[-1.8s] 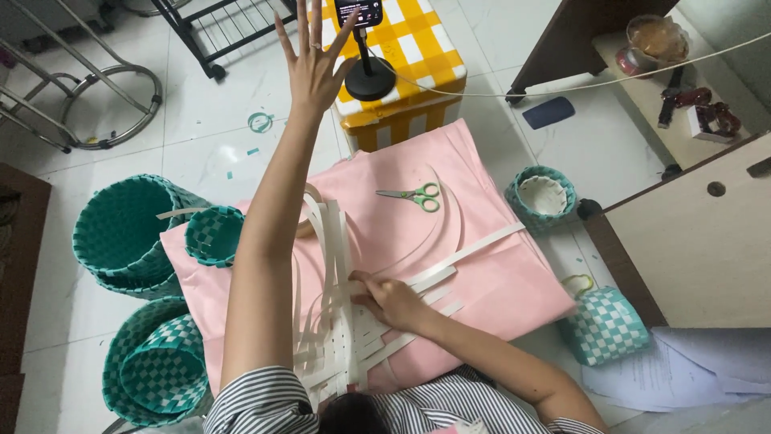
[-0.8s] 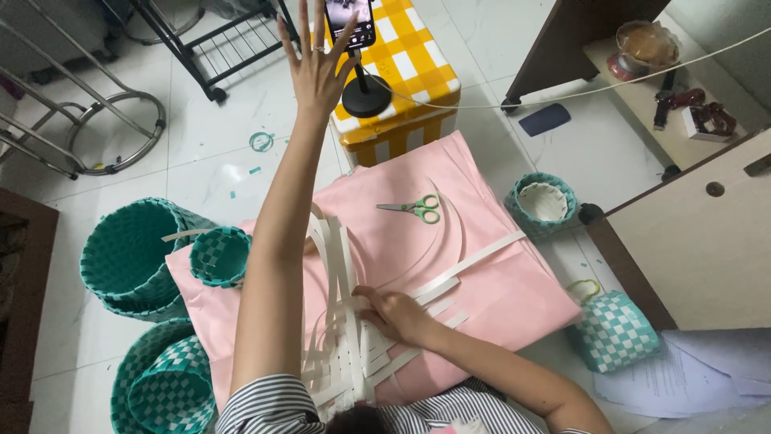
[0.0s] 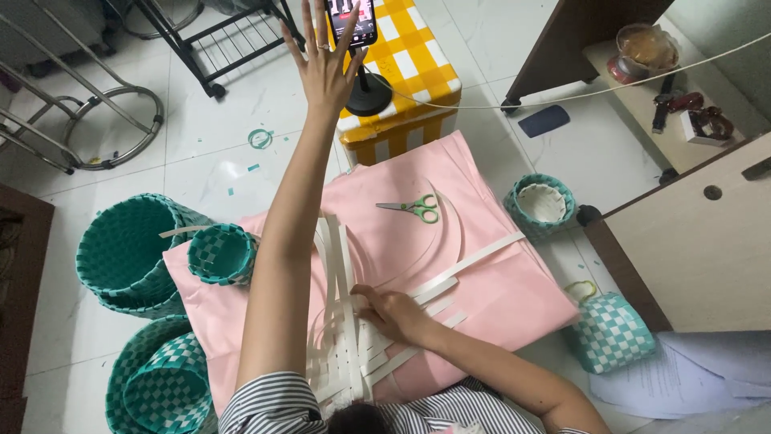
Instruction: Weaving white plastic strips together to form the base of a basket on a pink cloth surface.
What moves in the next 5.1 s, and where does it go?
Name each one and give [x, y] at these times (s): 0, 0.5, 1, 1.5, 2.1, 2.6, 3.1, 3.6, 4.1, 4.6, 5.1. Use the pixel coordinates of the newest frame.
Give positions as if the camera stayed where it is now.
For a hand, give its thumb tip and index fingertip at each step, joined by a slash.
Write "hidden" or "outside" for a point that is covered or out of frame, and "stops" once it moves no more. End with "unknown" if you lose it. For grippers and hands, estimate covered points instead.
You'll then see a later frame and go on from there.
left hand: [371, 41]/[356, 4] [360, 49]/[340, 11] [359, 48]/[340, 10] [363, 53]/[358, 15] [365, 47]/[352, 9] [384, 51]/[374, 15] [366, 46]/[357, 11] [358, 31]/outside [356, 46]/[357, 8] [351, 29]/outside [347, 22]/outside

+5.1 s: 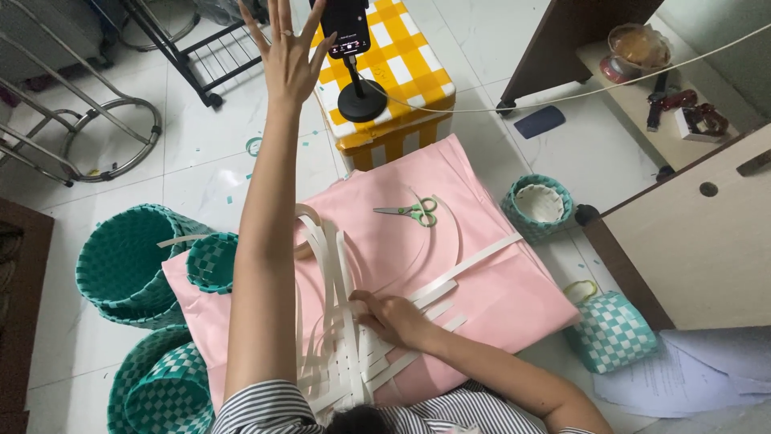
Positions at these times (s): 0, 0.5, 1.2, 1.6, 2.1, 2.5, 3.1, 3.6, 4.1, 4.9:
left hand: [336, 30]/outside [321, 45]/[320, 12] [324, 73]/[346, 39] [256, 58]/[266, 14] [307, 277]/[328, 266] [200, 393]/[199, 371] [320, 296]/[333, 285] [342, 290]/[346, 285] [336, 288]/[331, 313] [355, 299]/[332, 316]
right hand: [357, 319]/[353, 296] [356, 317]/[354, 294] [357, 318]/[351, 295] [357, 318]/[352, 293] [360, 317]/[353, 294] [357, 310]/[350, 286] [365, 298]/[358, 281] [364, 300]/[353, 280] [360, 302]/[344, 283] [363, 304]/[361, 290]

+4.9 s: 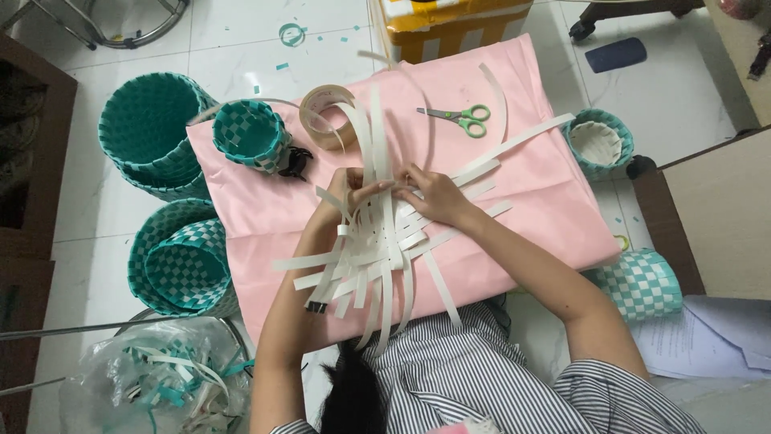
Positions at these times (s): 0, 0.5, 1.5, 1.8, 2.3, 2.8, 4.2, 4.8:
left hand: [397, 182]/[370, 196] [390, 181]/[379, 192] [385, 174]/[379, 180] [383, 177]/[373, 187] [381, 178]/[376, 176] [383, 181]/[374, 181] [379, 181]/[373, 183] [376, 178]/[373, 172]
right hand: [399, 197]/[401, 181] [394, 193]/[397, 177] [391, 195]/[397, 181] [390, 193]/[401, 183] [390, 194]/[398, 185] [401, 179]/[398, 165] [395, 196]/[402, 195] [380, 245]/[372, 233]

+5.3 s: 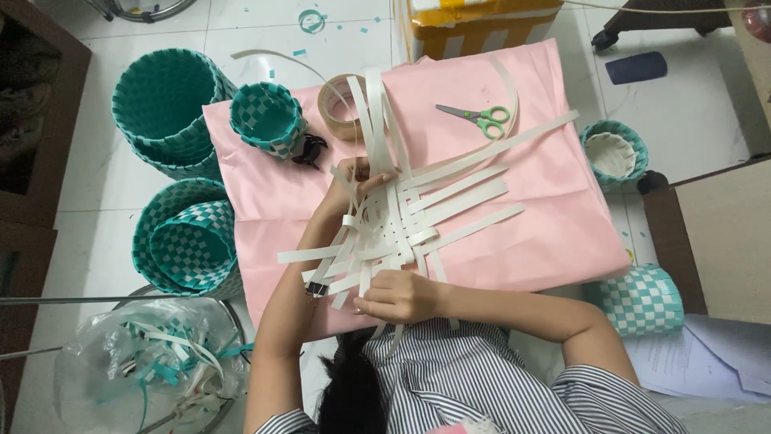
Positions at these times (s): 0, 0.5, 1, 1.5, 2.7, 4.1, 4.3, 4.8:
left hand: [397, 174]/[392, 173] [396, 174]/[395, 174] [397, 171]/[387, 180] [345, 151]/[354, 137] [378, 173]/[380, 163] [372, 167]/[361, 192] [381, 169]/[385, 181] [371, 170]/[373, 161]
right hand: [356, 310]/[362, 308] [401, 180]/[419, 160] [407, 188]/[413, 180] [406, 189]/[407, 170] [407, 189]/[386, 174] stops

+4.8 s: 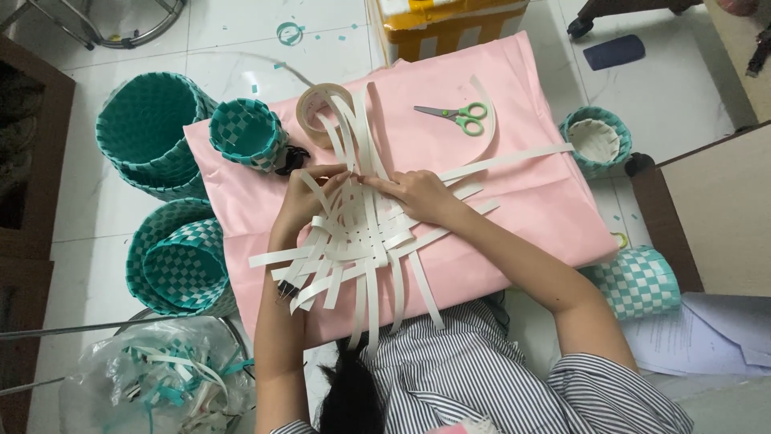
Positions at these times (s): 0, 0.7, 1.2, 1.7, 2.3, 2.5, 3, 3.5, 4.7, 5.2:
left hand: [347, 177]/[349, 167] [352, 176]/[341, 157] [351, 178]/[339, 182] [350, 178]/[342, 176] [345, 174]/[338, 173] [348, 175]/[341, 175] [348, 177]/[342, 177] [355, 177]/[353, 164] stops

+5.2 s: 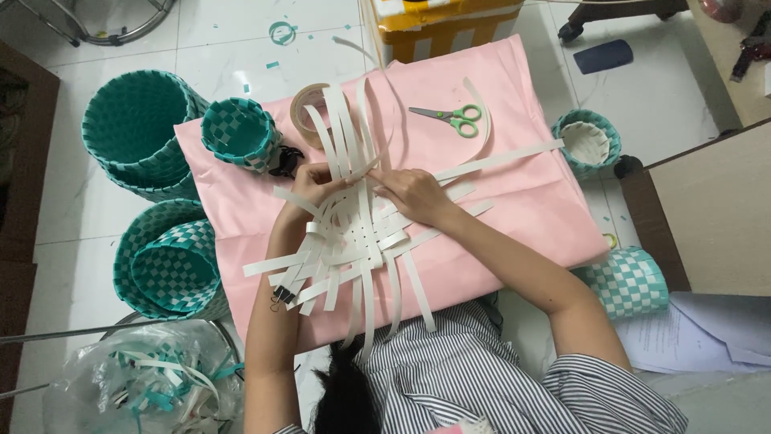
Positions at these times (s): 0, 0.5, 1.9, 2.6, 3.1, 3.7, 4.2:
left hand: [353, 181]/[351, 170] [354, 178]/[352, 167] [360, 180]/[361, 170] [383, 182]/[375, 162] [368, 171]/[362, 158] [355, 177]/[366, 170] [364, 176]/[371, 166]
right hand: [377, 190]/[368, 171] [377, 190]/[372, 171] [377, 192]/[374, 167] [372, 192]/[377, 173] [380, 192]/[382, 177] [379, 194]/[388, 177] [376, 195]/[391, 185]

